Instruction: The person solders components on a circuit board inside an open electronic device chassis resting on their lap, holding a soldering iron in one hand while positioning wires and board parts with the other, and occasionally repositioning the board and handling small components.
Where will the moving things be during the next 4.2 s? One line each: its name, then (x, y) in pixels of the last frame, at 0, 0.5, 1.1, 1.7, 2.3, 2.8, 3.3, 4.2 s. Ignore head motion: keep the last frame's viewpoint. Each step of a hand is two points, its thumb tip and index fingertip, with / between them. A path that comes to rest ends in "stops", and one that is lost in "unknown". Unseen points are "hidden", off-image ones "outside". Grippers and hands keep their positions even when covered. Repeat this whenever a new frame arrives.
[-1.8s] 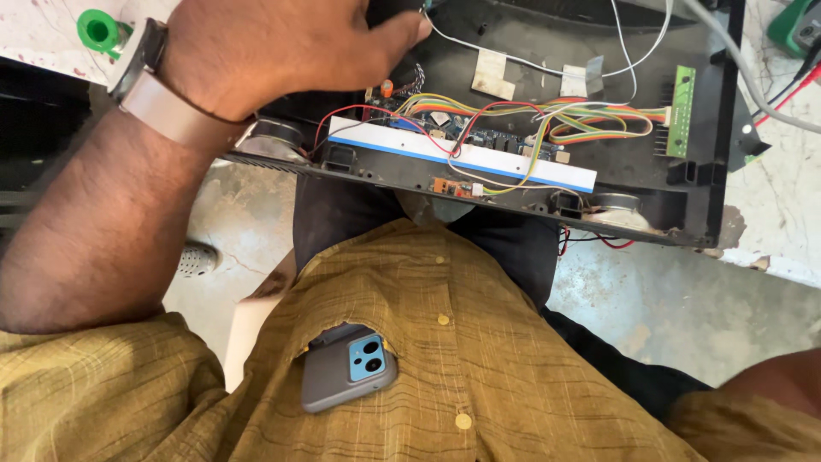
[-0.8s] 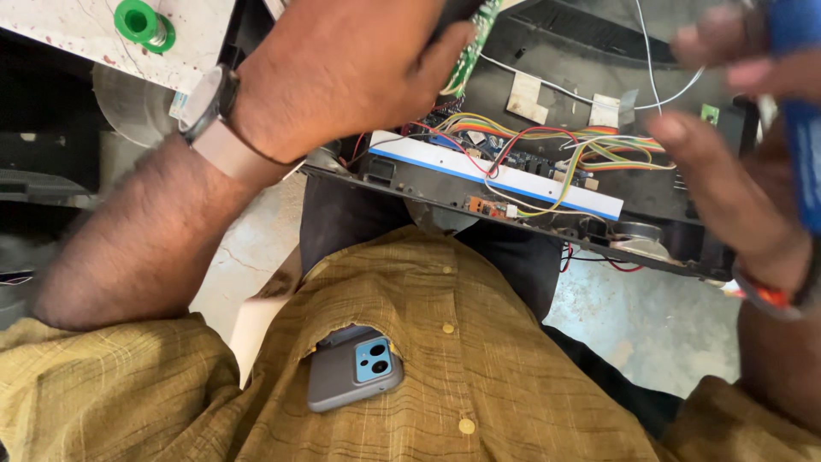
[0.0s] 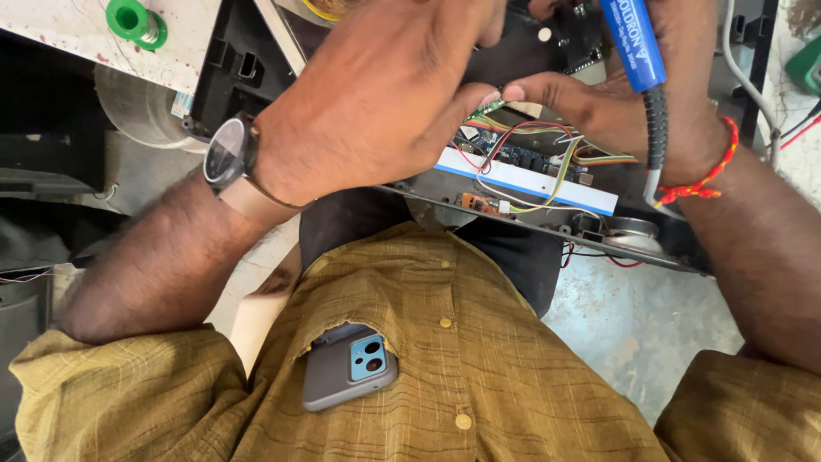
blue soldering iron: (634, 38) (654, 34) (700, 36) (678, 35) (584, 41) (573, 43) (567, 44) (529, 61)
green circuit board with black cover: (529, 62) (521, 61) (550, 31) (537, 18) (494, 27) (482, 33) (488, 43) (467, 61)
left hand: (469, 96)/(480, 3) (456, 119)/outside (443, 91)/(439, 26) (450, 57)/(422, 35) (435, 55)/(419, 18) (428, 62)/(431, 26) (416, 62)/outside (414, 76)/(440, 74)
right hand: (526, 97)/(565, 26) (541, 82)/(591, 23) (579, 56)/outside (576, 53)/outside (510, 47)/(546, 12) (505, 42)/(538, 15) (500, 77)/(533, 25) (488, 60)/(497, 37)

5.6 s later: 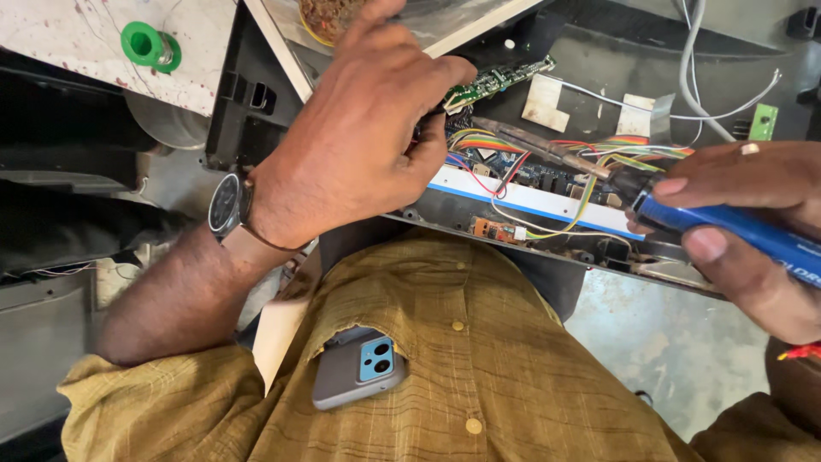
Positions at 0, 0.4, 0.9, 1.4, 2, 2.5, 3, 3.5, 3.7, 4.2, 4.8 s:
blue soldering iron: (673, 212) (676, 195) (671, 194) (672, 194) (671, 199) (669, 202) (655, 202) (647, 207) (646, 211) (637, 207) (637, 221)
left hand: (423, 119)/(457, 80) (420, 118)/(454, 77) (421, 120)/(452, 81) (419, 122)/(454, 81) (421, 121)/(454, 79) (421, 119)/(454, 80) (431, 124)/(457, 79) (439, 122)/(450, 91) (435, 120)/(433, 105) (429, 107)/(436, 94) (424, 113)/(428, 103)
right hand: (694, 226)/(678, 190) (694, 216)/(681, 177) (692, 211)/(675, 173) (689, 211)/(673, 168) (687, 216)/(674, 176) (683, 215)/(668, 173) (670, 214)/(654, 178) (652, 220)/(641, 189) (655, 213)/(641, 192) (625, 243)/(627, 213) (623, 233)/(631, 203)

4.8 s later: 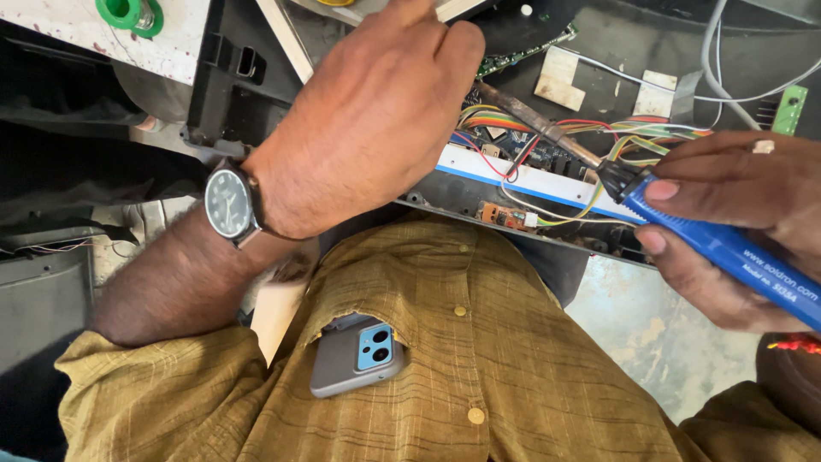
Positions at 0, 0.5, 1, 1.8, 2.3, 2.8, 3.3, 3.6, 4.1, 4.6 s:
blue soldering iron: (657, 208) (660, 206) (673, 193) (688, 175) (686, 174) (682, 176) (699, 186) (787, 88) (532, 51) (517, 21)
green circuit board with black cover: (518, 40) (520, 39) (525, 32) (526, 29) (526, 31) (528, 34) (535, 29) (535, 32) hidden hidden
left hand: (430, 85)/(434, 73) (443, 96)/(448, 71) (442, 95)/(447, 70) (443, 94)/(444, 77) (443, 84)/(442, 73) (446, 87)/(446, 70) (452, 97)/(469, 52) (455, 103)/(476, 57) (415, 141)/(441, 97) (404, 121)/(423, 81)
right hand: (640, 220)/(652, 188) (648, 222)/(647, 176) (665, 203)/(688, 163) (696, 195)/(692, 146) (702, 198)/(696, 142) (704, 204)/(691, 146) (722, 209)/(706, 162) (710, 181)/(713, 120) (518, 113)/(513, 28) (502, 103)/outside

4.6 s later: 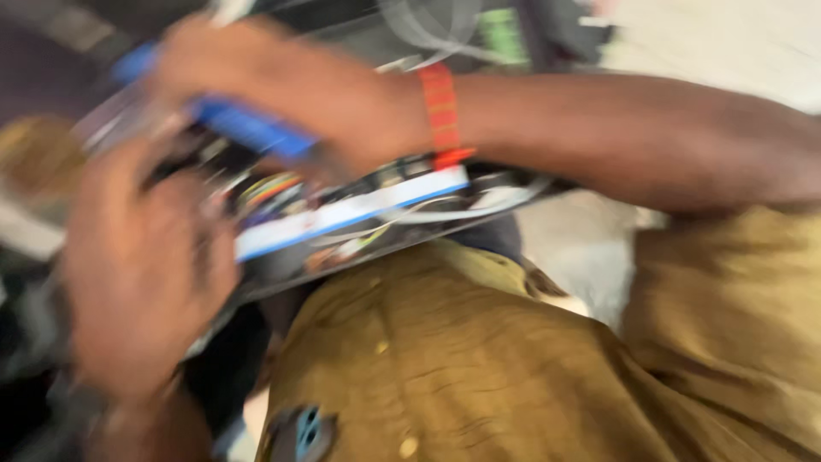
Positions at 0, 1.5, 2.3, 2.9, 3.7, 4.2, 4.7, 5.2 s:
blue soldering iron: (218, 112) (281, 65) (292, 74) outside (492, 29) (522, 26) (507, 101) (421, 135)
left hand: (210, 226)/(190, 194) (215, 193)/(185, 183) (211, 190)/(205, 157) (200, 198)/(179, 151) (200, 199)/(205, 190) (202, 195)/(205, 190) (199, 193)/(187, 147) (205, 191)/(193, 144)
right hand: (280, 163)/(193, 101) (275, 137)/(225, 69) (269, 137)/(230, 73) (487, 75)/(468, 23) (571, 50)/(503, 53) (581, 44)/(530, 32) (555, 94)/(507, 74) (440, 136)/(410, 118)

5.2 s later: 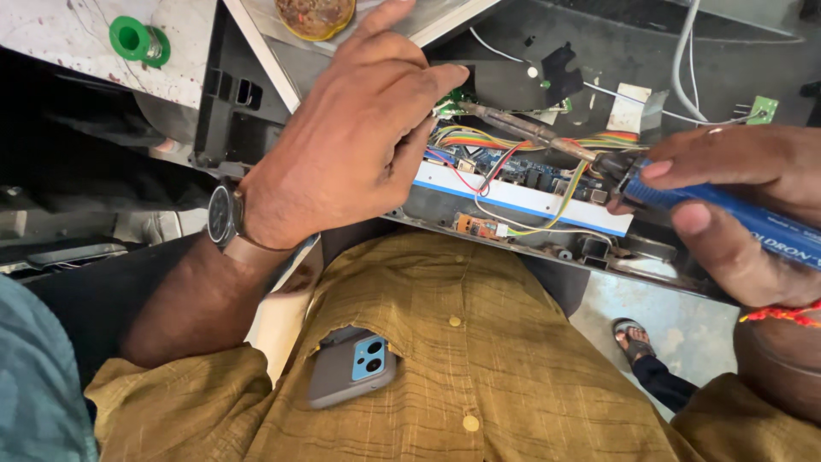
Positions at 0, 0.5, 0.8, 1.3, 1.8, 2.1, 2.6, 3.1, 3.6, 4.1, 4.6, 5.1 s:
blue soldering iron: (661, 190) (663, 179) (666, 179) (659, 189) (650, 200) (645, 200) (628, 204) (620, 196) (613, 193) (607, 197) (592, 198) (582, 205)
left hand: (422, 122)/(452, 82) (420, 119)/(450, 77) (420, 120)/(451, 78) (422, 118)/(446, 77) (419, 113)/(446, 72) (416, 112)/(444, 74) (415, 112)/(442, 75) (409, 116)/(436, 82) (408, 120)/(438, 84) (410, 124)/(438, 83) (411, 128)/(436, 86) (422, 128)/(432, 96)
right hand: (684, 202)/(658, 170) (696, 194)/(668, 171) (708, 193)/(680, 165) (668, 203)/(656, 183) (633, 216)/(623, 206) (620, 212)/(612, 206) (616, 214)/(597, 209) (609, 207)/(591, 198) (605, 205)/(586, 204) (592, 217)/(579, 201) (595, 216)/(565, 205) (582, 227)/(554, 215)

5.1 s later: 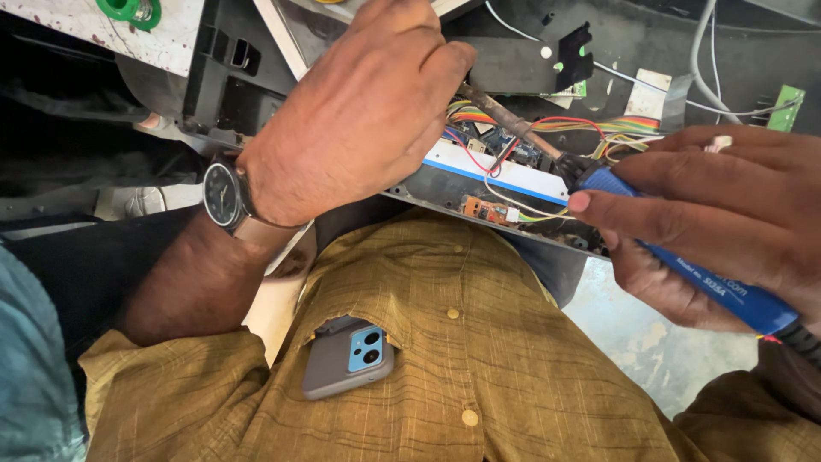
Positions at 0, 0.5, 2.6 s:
green circuit board with black cover: (521, 65) (523, 67) (545, 72)
left hand: (437, 102)/(451, 66) (440, 96)/(447, 70) (523, 85)/(553, 44)

